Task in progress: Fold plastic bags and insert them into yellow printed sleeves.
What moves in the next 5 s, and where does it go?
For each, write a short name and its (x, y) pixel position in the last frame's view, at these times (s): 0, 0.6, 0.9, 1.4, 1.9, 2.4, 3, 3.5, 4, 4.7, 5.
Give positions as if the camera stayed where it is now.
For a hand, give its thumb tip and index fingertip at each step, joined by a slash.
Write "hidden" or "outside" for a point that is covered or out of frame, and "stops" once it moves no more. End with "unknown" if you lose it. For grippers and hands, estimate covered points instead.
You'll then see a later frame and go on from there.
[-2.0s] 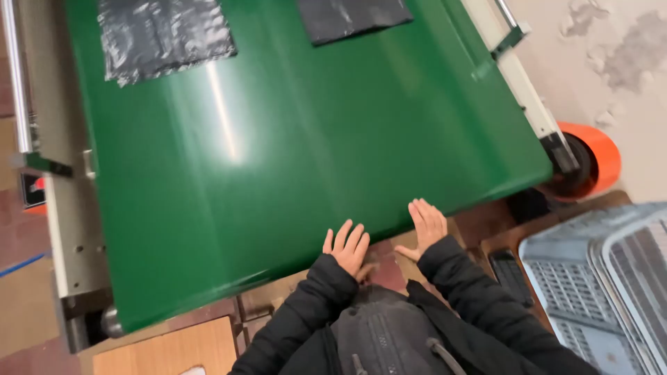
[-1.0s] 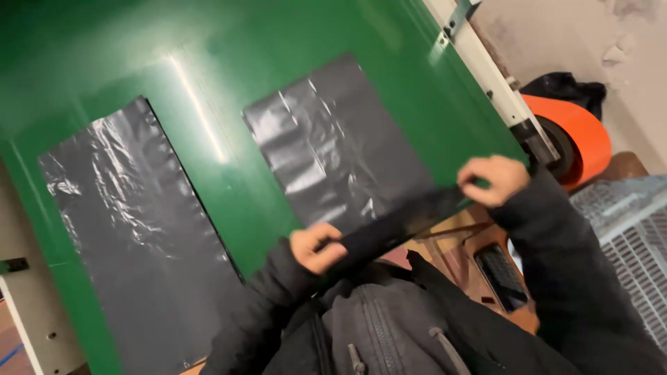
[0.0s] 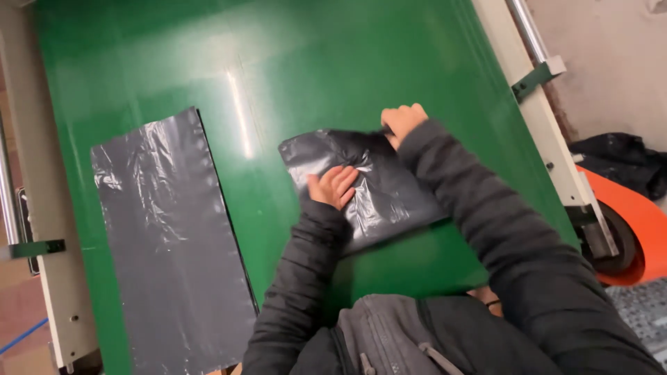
black plastic bag: (370, 190) (410, 211) (397, 215) (406, 218) (401, 219) (433, 236) stops
black plastic bag: (172, 250) (172, 250) (172, 250) (172, 250) (172, 250) (171, 250) (209, 256) (244, 215) (214, 249) (227, 300) (223, 309)
left hand: (315, 169)/(346, 165) (386, 205)/(370, 185) (380, 246)/(362, 201) (370, 206)/(380, 232) (375, 215)/(357, 204) (210, 312)/(187, 283) (198, 256)/(195, 245) (201, 191)/(186, 183) (192, 232)/(221, 216) (253, 311)/(233, 276) (252, 320)/(250, 312)
right hand: (388, 132)/(387, 126) (386, 224)/(391, 180) (409, 192)/(428, 159) (408, 247)/(400, 235) (439, 220)/(444, 218) (280, 283)/(259, 277) (328, 225)/(321, 214) (281, 157)/(276, 127) (311, 219)/(304, 217) (293, 258)/(295, 219) (265, 330)/(249, 296)

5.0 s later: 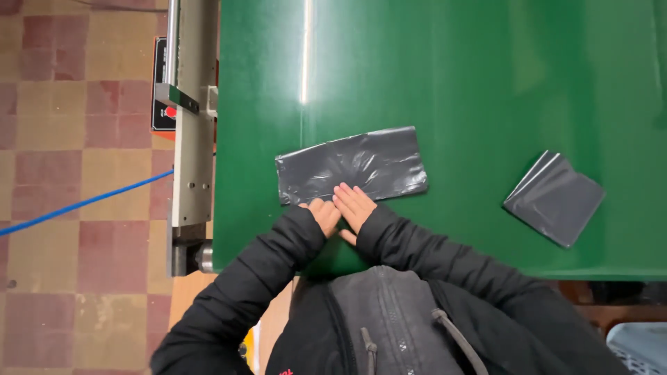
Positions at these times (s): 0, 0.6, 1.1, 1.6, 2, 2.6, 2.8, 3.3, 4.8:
black plastic bag: (351, 167) (362, 166) (355, 184) (360, 166) (365, 154) (409, 198) (406, 198) (375, 218) (361, 217)
yellow printed sleeve: (250, 344) (250, 344) (250, 344) (180, 329) (185, 309) (334, 148) (342, 147) (351, 147) (327, 168)
left hand: (330, 223)/(329, 215) (342, 192)/(345, 196) (331, 167)/(329, 169) (215, 327)/(209, 325) (204, 305)/(204, 306) (360, 172)/(358, 174) (369, 173)/(363, 172) (373, 175)/(374, 170) (319, 210)/(321, 211)
right hand: (344, 233)/(336, 195) (373, 212)/(365, 202) (371, 165)/(383, 133) (370, 157)/(377, 142) (379, 149)/(379, 137) (431, 194)/(423, 177) (425, 197)/(425, 179) (383, 196)/(382, 174) (379, 175)/(379, 177)

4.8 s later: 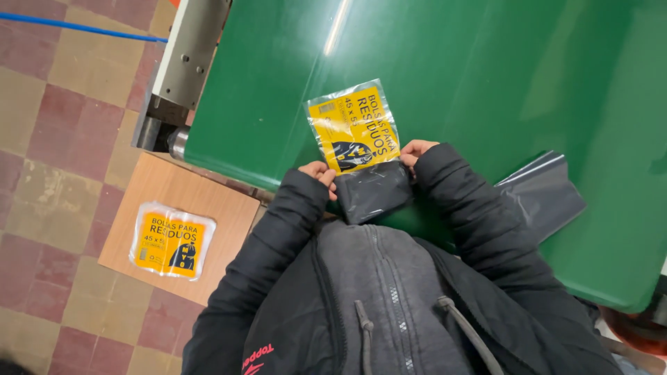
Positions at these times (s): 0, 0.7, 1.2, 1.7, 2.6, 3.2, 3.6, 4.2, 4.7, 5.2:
black plastic bag: (542, 198) (542, 198) (535, 193) (529, 189) (468, 189) (414, 231) (408, 222) (371, 221) (372, 220) (369, 232)
black plastic bag: (373, 191) (368, 208) hidden hidden hidden hidden hidden hidden hidden hidden
yellow printed sleeve: (354, 129) (343, 185) (244, 135) (277, 144) stops
yellow printed sleeve: (171, 242) (171, 242) (181, 243) (187, 239) (377, 134) (372, 144) (378, 143) (373, 143) (362, 154) (374, 187)
left hand: (332, 172)/(334, 174) (321, 206)/(321, 219) (196, 253)/(190, 250) (187, 242)/(186, 242) (401, 168)/(396, 164) (387, 190)/(383, 180) (397, 187)/(399, 174) (404, 191)/(408, 186) (331, 196)/(326, 187) (332, 211)/(328, 213)
right hand: (401, 156)/(399, 158) (415, 193)/(414, 199) (341, 137)/(348, 146) (509, 169)/(522, 151) (486, 195)/(515, 198) (447, 234)/(467, 214) (438, 227)/(448, 214) (397, 197)/(405, 188) (408, 187)/(405, 187) (408, 223)/(407, 229)

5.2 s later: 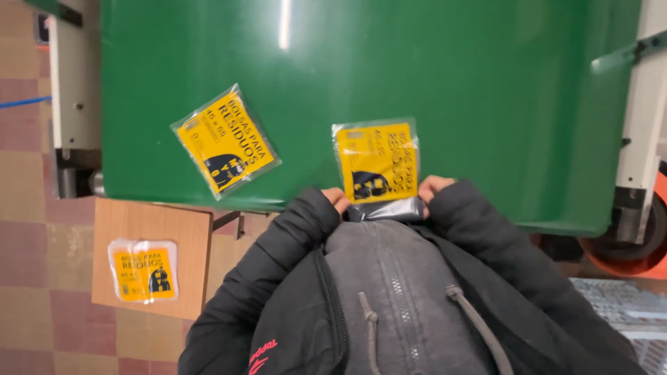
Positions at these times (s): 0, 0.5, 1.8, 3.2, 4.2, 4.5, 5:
yellow printed sleeve: (225, 142) (225, 142) (276, 107) (600, 307) hidden hidden hidden
yellow printed sleeve: (377, 164) (290, 138) (283, 104) (612, 308) hidden hidden hidden
left hand: (345, 196)/(340, 199) (240, 157)/(246, 174) (279, 121)/(248, 85) (411, 230)/(410, 223) (410, 267)/(408, 272) (379, 245)/(383, 243) (383, 223)/(387, 215)
right hand: (420, 190)/(420, 197) (334, 121)/(339, 133) (295, 107)/(302, 105) (633, 334)/(626, 331) (434, 275)/(429, 259) (353, 237)/(340, 234) (399, 199)/(365, 195)

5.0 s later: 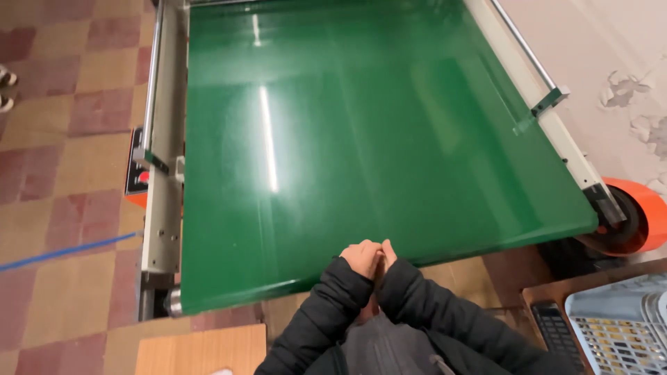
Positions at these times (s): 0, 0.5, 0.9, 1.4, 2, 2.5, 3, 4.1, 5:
black plastic bag: hidden outside outside outside (426, 141) (394, 141) (390, 136) (406, 164) (420, 166)
black plastic bag: hidden (235, 144) (235, 144) (235, 144) (235, 144) (235, 144) (235, 144) (235, 144) (192, 155)
left hand: (376, 258)/(377, 252) (384, 268)/(384, 253) (388, 256)/(391, 225) (391, 261)/(393, 217) (358, 177)/(353, 175) (348, 153)/(334, 144) (314, 178)/(340, 176) (382, 185)/(388, 196) (260, 251)/(235, 219)
right hand: (384, 240)/(356, 244) (425, 251)/(442, 211) (430, 253)/(446, 211) (444, 249)/(454, 203) (459, 153)/(459, 147) (396, 132)/(394, 122) (430, 159)/(427, 155) (401, 217)/(391, 208) (284, 246)/(270, 210)

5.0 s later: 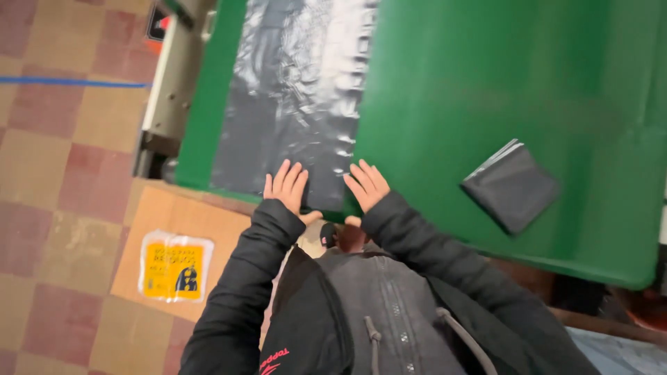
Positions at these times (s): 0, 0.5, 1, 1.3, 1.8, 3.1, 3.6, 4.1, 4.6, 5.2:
black plastic bag: (295, 94) (310, 99) (349, 85) (350, 80) (341, 95) (383, 124) (362, 112) (383, 110) (428, 132) (397, 130)
yellow printed sleeve: (174, 268) (174, 268) (174, 268) (174, 268) (174, 268) (174, 268) (174, 268) (171, 234) (348, 75) (370, 64)
left hand: (324, 217)/(309, 174) (271, 203)/(274, 193) (295, 47)/(289, 44) (292, 38)/(285, 35) (260, 86)/(306, 91) (356, 117)/(341, 112) (235, 191)/(232, 196) (193, 236)/(193, 238) (364, 115)/(357, 108) (382, 119)/(377, 98)
right hand: (350, 220)/(350, 177) (364, 199)/(362, 191) (408, 46)/(413, 39) (385, 38)/(392, 16) (397, 91)/(397, 82) (414, 154)/(409, 153) (383, 103)/(393, 96) (407, 102)/(416, 98) (450, 134)/(438, 121) (406, 140)/(408, 125)

